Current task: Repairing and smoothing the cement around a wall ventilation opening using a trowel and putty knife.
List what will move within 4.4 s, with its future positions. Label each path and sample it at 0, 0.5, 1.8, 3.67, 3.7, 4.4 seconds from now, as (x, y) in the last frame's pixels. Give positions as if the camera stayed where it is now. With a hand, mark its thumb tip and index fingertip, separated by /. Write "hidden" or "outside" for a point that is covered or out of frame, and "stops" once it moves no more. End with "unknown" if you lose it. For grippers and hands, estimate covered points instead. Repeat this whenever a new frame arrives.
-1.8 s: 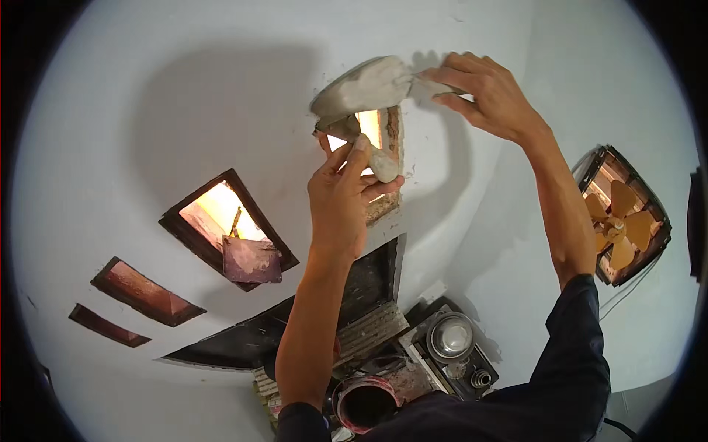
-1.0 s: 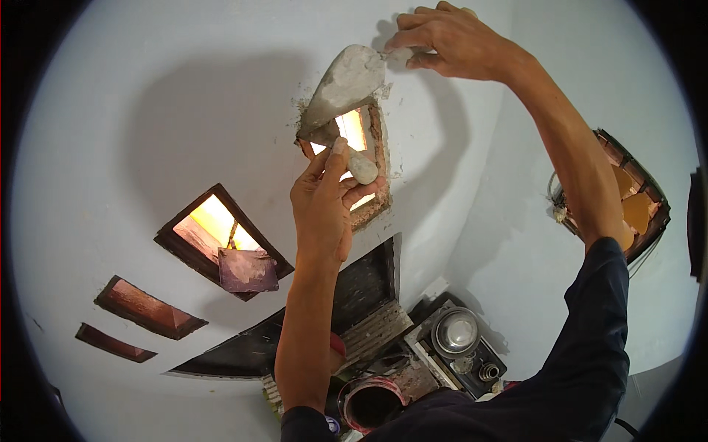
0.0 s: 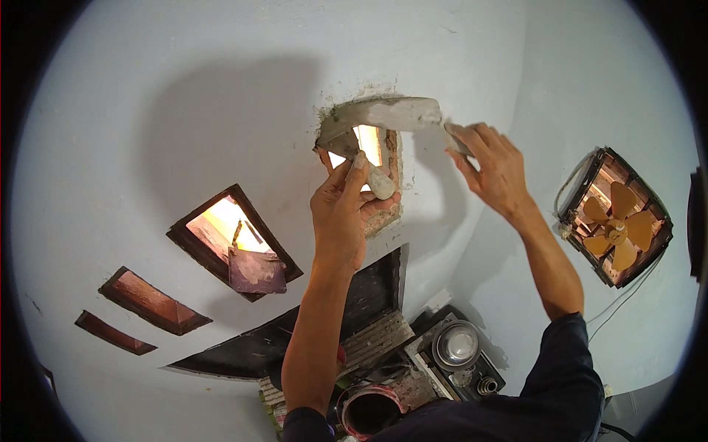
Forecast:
large cement trowel: (418, 113) (414, 154) (396, 130) (370, 77) (362, 73) (364, 217)
triangular putty knife: (351, 149) (352, 160) (350, 160) (418, 281) (414, 285) (286, 358)
left hand: (362, 162)/(372, 157) (365, 177)/(371, 170) (362, 173)/(373, 171) (424, 311)/(422, 298) (422, 314)/(421, 301) (299, 380)/(295, 368)
right hand: (452, 154)/(451, 131) (440, 194)/(445, 173) (448, 161)/(426, 136) (423, 77)/(409, 62) (420, 71)/(406, 55) (385, 250)/(365, 247)

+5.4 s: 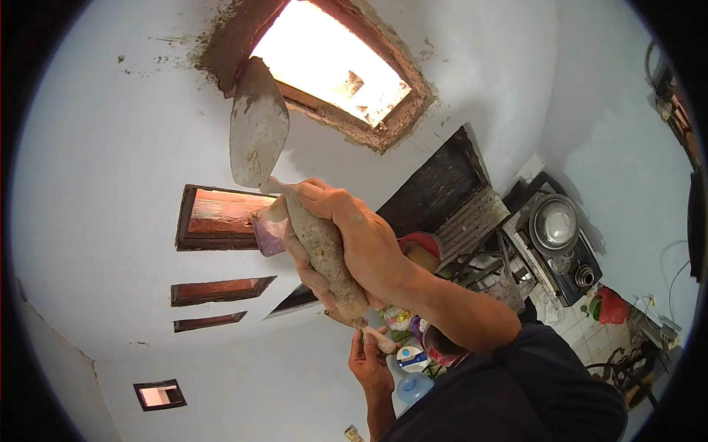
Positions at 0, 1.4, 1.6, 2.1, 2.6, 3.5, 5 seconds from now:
large cement trowel: (257, 152) (410, 252) (432, 260) (462, 250) (475, 218) (400, 66) (382, 101)
triangular putty knife: (354, 322) (353, 283) (368, 281) (381, 301) (393, 268) (349, 319) (358, 320)
left hand: (366, 338)/(365, 323) (352, 314)/(356, 294) (351, 307)/(354, 288) (357, 320)/(361, 305) (371, 301)/(386, 284) (324, 348)/(349, 325) (342, 344)/(356, 325)
right hand: (312, 187)/(290, 223) (452, 262)/(448, 243) (468, 252)/(476, 237) (494, 238)/(507, 225) (475, 238)/(483, 212) (448, 107)/(452, 83) (426, 161)/(415, 147)

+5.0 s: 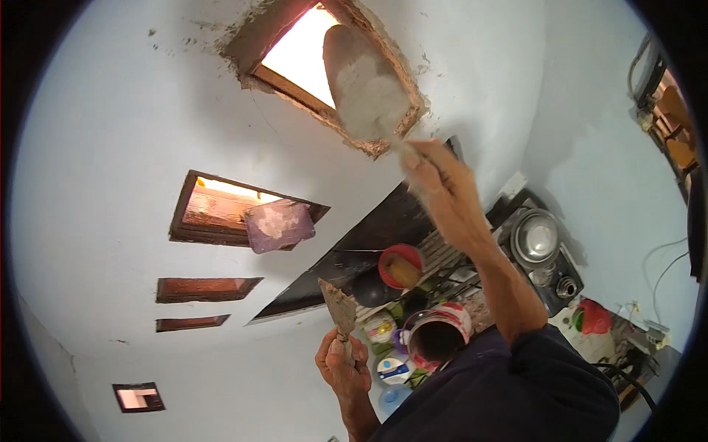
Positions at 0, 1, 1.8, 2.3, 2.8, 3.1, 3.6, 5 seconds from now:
large cement trowel: (376, 108) (254, 131) (241, 131) (274, 147) (252, 154) (287, 114) (271, 142) (291, 128)
triangular putty knife: (344, 318) (323, 334) (330, 334) (332, 326) stops
left hand: (329, 342)/(342, 324) (308, 358)/(328, 338) (317, 358)/(338, 339) (320, 359)/(339, 336) (323, 355)/(340, 339) (318, 360)/(337, 336) (321, 355)/(339, 335) (323, 354)/(341, 335)
right hand: (413, 162)/(403, 151) (304, 170)/(267, 193) (292, 167)/(254, 193) (329, 175)/(294, 212) (311, 178)/(279, 216) (338, 147)/(297, 170) (325, 168)/(290, 197) (340, 162)/(307, 191)

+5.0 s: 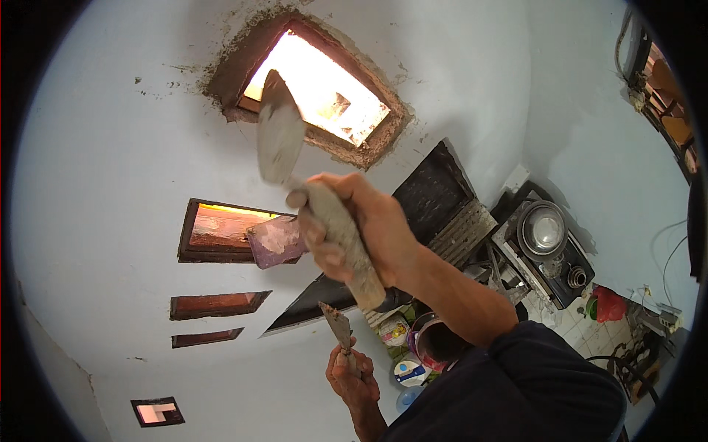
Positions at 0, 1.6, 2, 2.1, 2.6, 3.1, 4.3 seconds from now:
large cement trowel: (279, 152) (329, 142) outside outside (189, 33) outside (243, 2)
triangular putty knife: (342, 331) (344, 337) (362, 337) (367, 336) (375, 340) stops
left hand: (331, 359)/(349, 340) (340, 359)/(348, 346) (360, 360)/(368, 352) (358, 357)/(373, 352) (367, 359)/(376, 349) (367, 359)/(375, 348) (366, 357)/(375, 344)
right hand: (328, 180)/(298, 211) (397, 162)/(378, 159) outside outside outside/(175, 7) outside outside

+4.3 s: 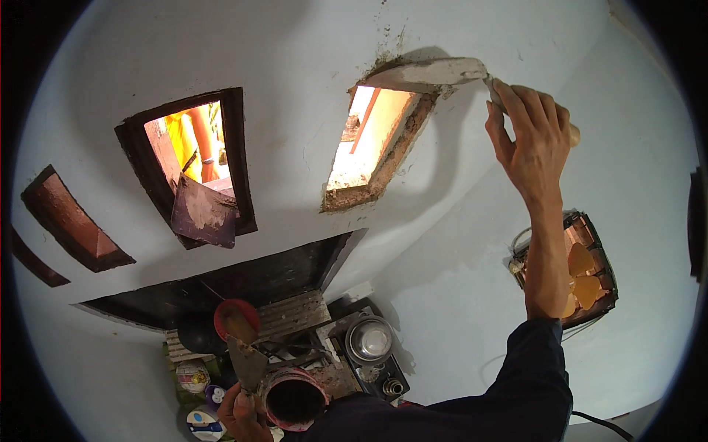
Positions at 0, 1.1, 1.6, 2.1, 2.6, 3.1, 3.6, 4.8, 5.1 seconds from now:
large cement trowel: (459, 71) (481, 68) (449, 161) (327, 355) (312, 395) (318, 384) (313, 400) (312, 387) (311, 384)
triangular putty knife: (249, 373) (251, 360) (252, 350) (275, 390) (289, 412) (281, 416) (283, 405) (256, 346) (327, 269)
left hand: (239, 391)/(244, 379) (241, 380)/(244, 368) (246, 379)/(249, 365) (278, 407)/(277, 400) (289, 422)/(296, 423) (285, 436)/(274, 428) (292, 431)/(282, 424) (275, 365)/(267, 360) (321, 344)/(300, 315)
right hand: (497, 105)/(502, 85) (493, 111)/(502, 97) (448, 200)/(460, 187) (355, 371)/(353, 356) (340, 405)/(337, 398) (347, 398)/(347, 387) (339, 414)/(337, 403) (290, 390)/(283, 363) (346, 307)/(353, 280)

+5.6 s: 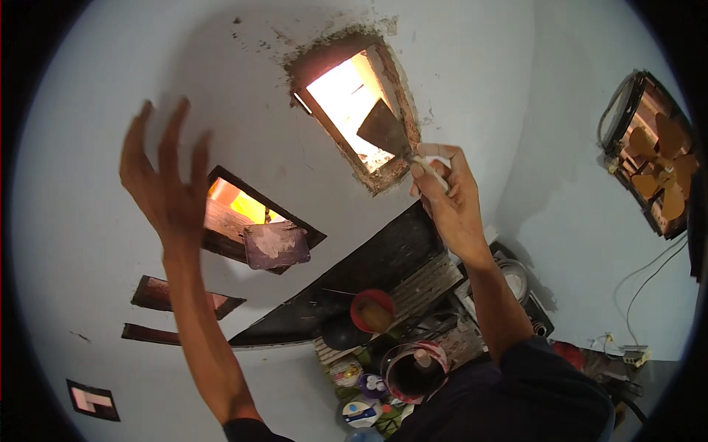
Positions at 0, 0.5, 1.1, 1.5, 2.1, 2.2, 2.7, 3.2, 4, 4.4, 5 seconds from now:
triangular putty knife: (396, 141) (409, 139) (418, 126) (396, 89) (385, 77) (388, 96) (344, 100) (344, 101) (378, 75) (381, 87) (388, 92)
left hand: (193, 136)/(182, 102) (198, 125)/(176, 84) (202, 125)/(170, 84) (205, 127)/(171, 84) (210, 130)/(174, 83) (203, 131)/(167, 84) (209, 129)/(175, 83) (210, 127)/(176, 84) (209, 126)/(181, 85) (209, 129)/(178, 84) (203, 129)/(175, 86)
right hand: (419, 170)/(417, 156) (425, 165)/(426, 152) (430, 156)/(436, 134) (399, 114)/(413, 94) (390, 106)/(401, 86) (396, 123)/(406, 103) (353, 132)/(363, 111) (351, 135)/(362, 112) (383, 105)/(391, 90) (393, 118)/(397, 102) (402, 121)/(404, 102)

